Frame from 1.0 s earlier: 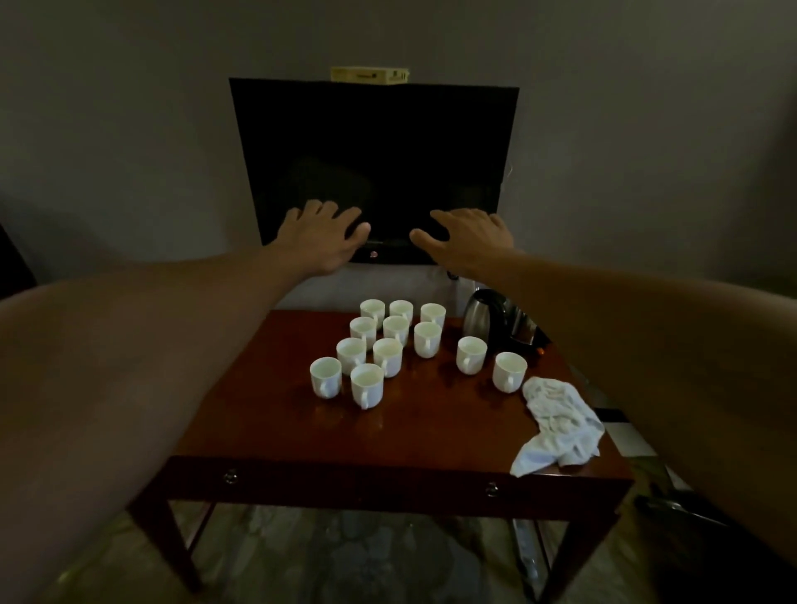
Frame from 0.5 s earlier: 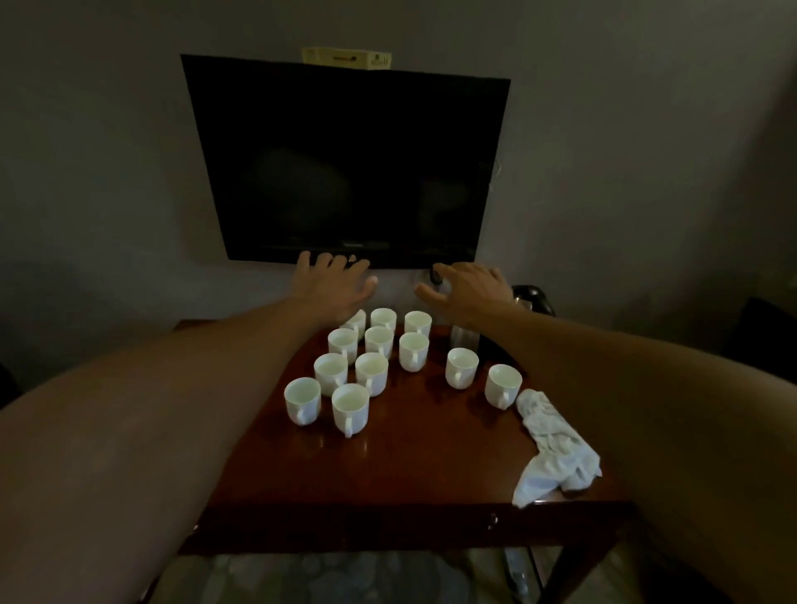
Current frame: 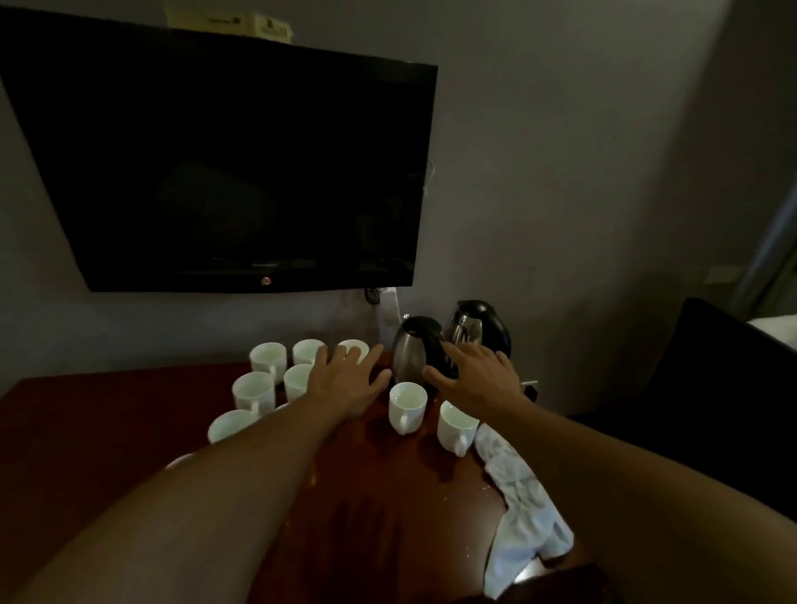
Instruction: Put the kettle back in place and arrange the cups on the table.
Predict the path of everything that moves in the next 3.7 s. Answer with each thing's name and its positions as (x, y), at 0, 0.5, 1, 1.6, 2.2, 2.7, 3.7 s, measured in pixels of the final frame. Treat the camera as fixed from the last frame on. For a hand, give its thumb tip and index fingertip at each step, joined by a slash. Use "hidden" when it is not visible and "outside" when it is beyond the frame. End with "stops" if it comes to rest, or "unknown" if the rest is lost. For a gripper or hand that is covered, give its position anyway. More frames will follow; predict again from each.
white ceramic cup: (407, 407) (414, 409) (384, 432) (343, 454) (345, 443) hidden hidden
white ceramic cup: (457, 427) (454, 425) (436, 443) (359, 496) (358, 492) (371, 457) hidden
left hand: (386, 371)/(380, 344) (429, 413)/(412, 373) (402, 427)/(378, 403) (350, 423)/(340, 416) (360, 419)/(347, 395) (429, 351)/(412, 322) (439, 351)/(427, 324)
right hand: (425, 367)/(444, 341) (437, 427)/(448, 380) (419, 447)/(424, 398) (344, 504)/(353, 413) (338, 479)/(355, 390) (429, 370)/(449, 318) (474, 338)/(476, 299)

